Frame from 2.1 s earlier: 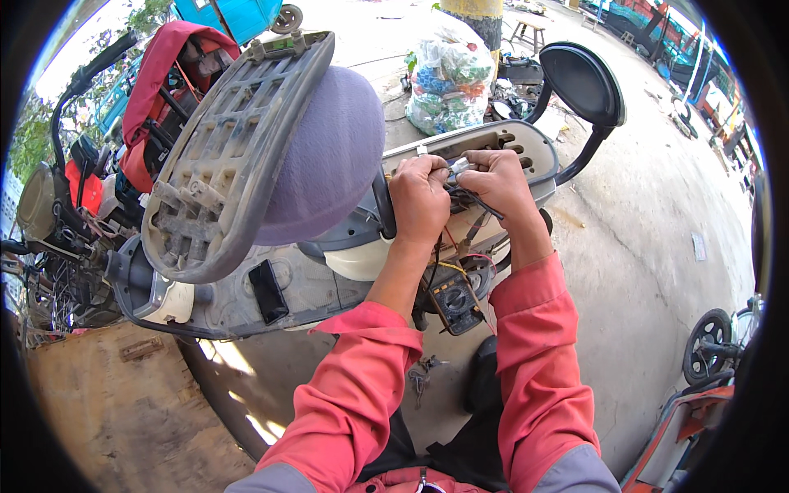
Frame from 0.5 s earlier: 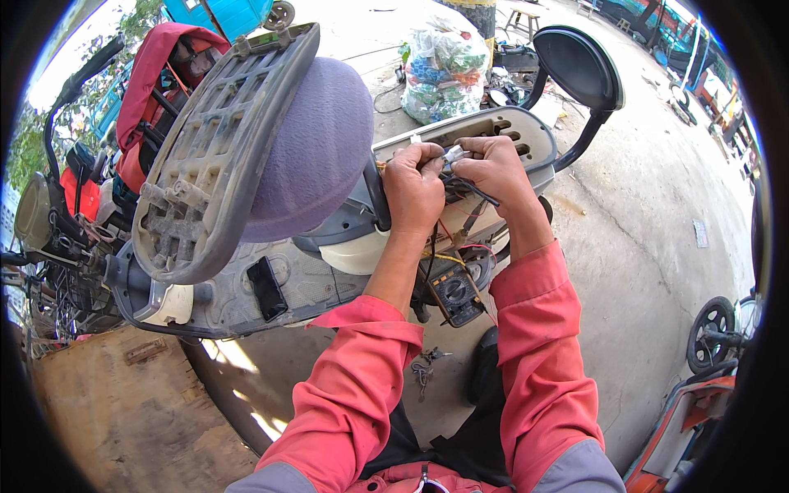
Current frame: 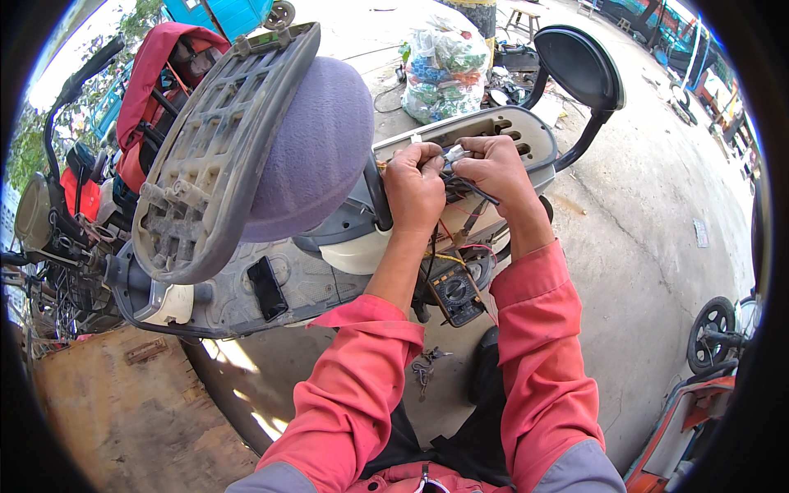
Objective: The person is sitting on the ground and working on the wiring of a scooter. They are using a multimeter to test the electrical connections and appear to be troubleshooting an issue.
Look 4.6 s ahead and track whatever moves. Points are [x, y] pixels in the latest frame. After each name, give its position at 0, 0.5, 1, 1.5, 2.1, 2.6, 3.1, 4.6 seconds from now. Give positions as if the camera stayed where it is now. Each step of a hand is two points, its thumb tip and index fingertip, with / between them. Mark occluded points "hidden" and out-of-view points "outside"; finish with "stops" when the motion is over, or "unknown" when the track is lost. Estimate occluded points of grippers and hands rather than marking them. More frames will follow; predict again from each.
right hand: [455, 165]/[451, 154] [455, 166]/[453, 147] [456, 167]/[456, 143] [459, 166]/[460, 141] [460, 166]/[460, 142] [478, 154]/[476, 145] [548, 148]/[539, 161] [410, 320]/[413, 313]

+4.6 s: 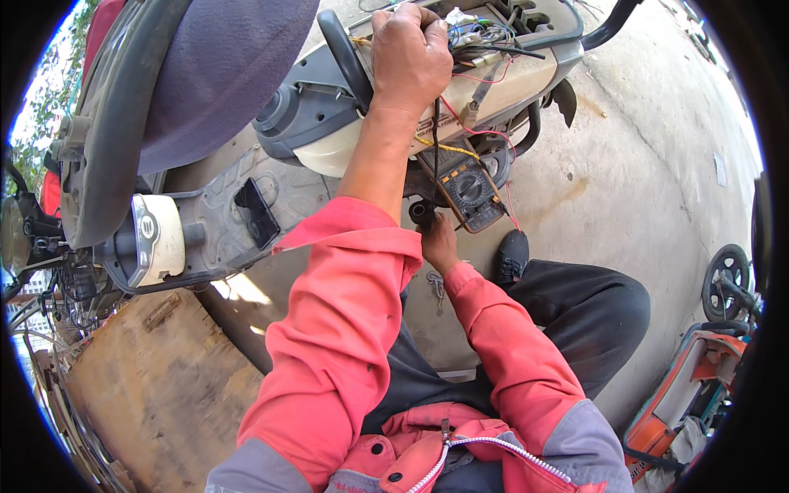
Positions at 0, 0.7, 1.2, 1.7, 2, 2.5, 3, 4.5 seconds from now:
black throttle grip with cable: [423, 216] [415, 219] [411, 215] [408, 213] [409, 214] [402, 210] [407, 207] [402, 203]
right hand: [418, 227]/[421, 218] [416, 236]/[426, 219] [409, 230]/[424, 218] [405, 229]/[420, 220] [403, 228]/[417, 220] [385, 225]/[390, 226] [394, 216]/[396, 217] [383, 213]/[383, 206]

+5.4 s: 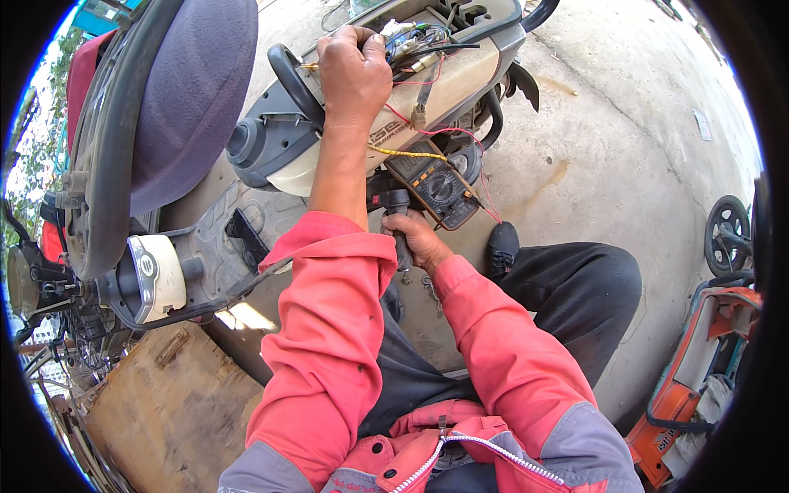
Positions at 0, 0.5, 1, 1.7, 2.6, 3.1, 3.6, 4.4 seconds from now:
black throttle grip with cable: [398, 224] [399, 224] [380, 209] stops
right hand: [384, 218]/[388, 223] [384, 219]/[388, 222] [360, 217]/[356, 223] [362, 218]/[363, 222] stops

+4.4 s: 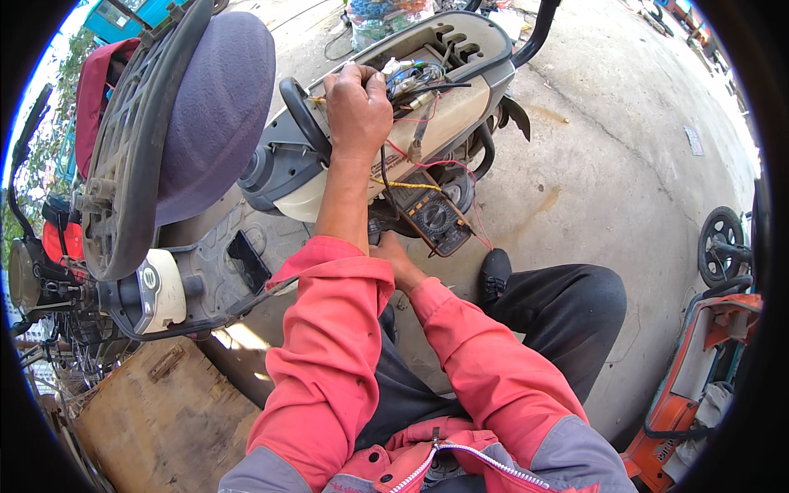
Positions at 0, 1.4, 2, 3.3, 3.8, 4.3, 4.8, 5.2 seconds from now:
black throttle grip with cable: [375, 233] hidden [376, 233] [376, 233] [375, 232] [376, 233] [389, 266] [397, 288]
right hand: [361, 247]/[365, 246] [337, 246]/[353, 243] [361, 245]/[364, 249] [362, 245]/[363, 248] [360, 245]/[365, 247] [360, 244]/[365, 248] [347, 259]/[356, 254] [384, 292]/[399, 283]

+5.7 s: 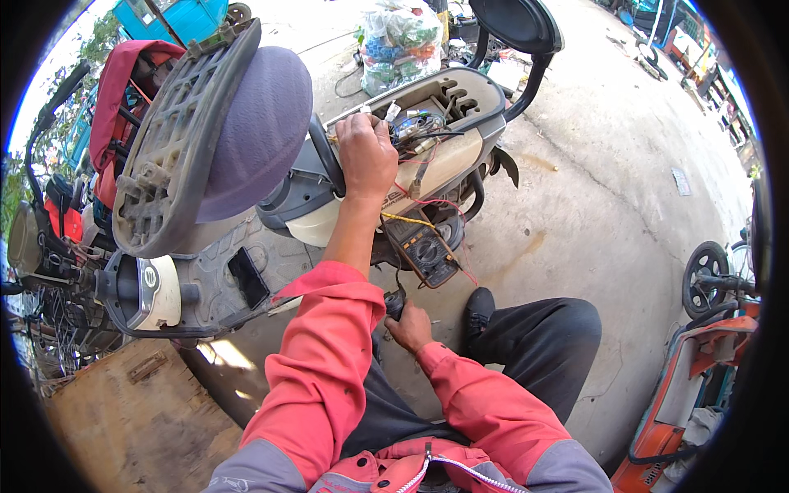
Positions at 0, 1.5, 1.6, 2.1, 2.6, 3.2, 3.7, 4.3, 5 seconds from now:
black throttle grip with cable: [393, 308] [397, 308] [397, 307] [398, 304] [397, 298] [378, 289] [384, 264] stops
left hand: [383, 123]/[377, 125] [386, 129]/[385, 135] [384, 128]/[387, 133] [381, 124]/[383, 129] [381, 127]/[380, 133] [370, 125]/[372, 129] [375, 112]/[375, 116] [390, 114]/[376, 101] [394, 116]/[391, 116]
right hand: [388, 319]/[405, 309] [391, 320]/[403, 312] [391, 319]/[404, 312] [392, 315]/[404, 309] [394, 314]/[405, 304] [414, 220]/[429, 242] [436, 99]/[436, 97] [416, 112]/[416, 105] [414, 117]/[409, 104]

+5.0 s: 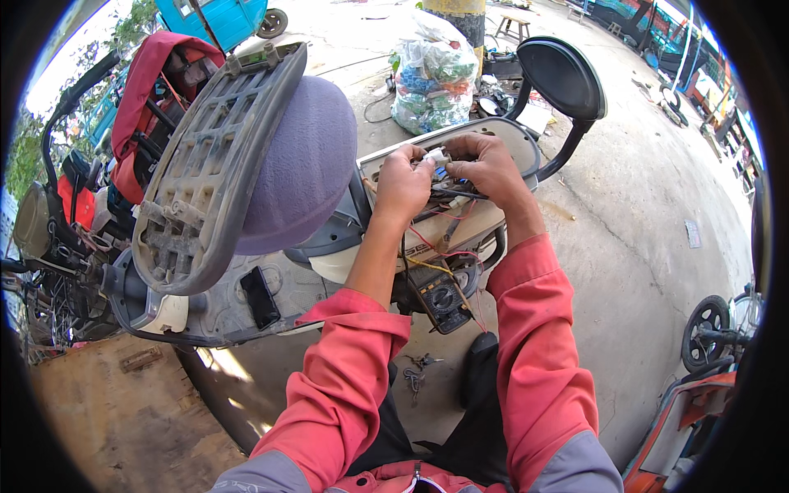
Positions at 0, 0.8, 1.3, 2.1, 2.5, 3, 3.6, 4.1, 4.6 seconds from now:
left hand: [429, 161]/[425, 160] [430, 165]/[425, 163] [432, 165]/[428, 166] [436, 166]/[436, 168] [435, 167]/[433, 171] [436, 168]/[432, 171] [438, 165]/[434, 170] [419, 153]/[421, 161] [413, 171]/[424, 180]
right hand: [449, 166]/[445, 151] [452, 158]/[449, 148] [452, 164]/[449, 151] [453, 166]/[450, 157] [453, 167]/[448, 156] [452, 169]/[448, 160] [452, 167]/[448, 158] [469, 146]/[461, 140] [499, 136]/[488, 133]

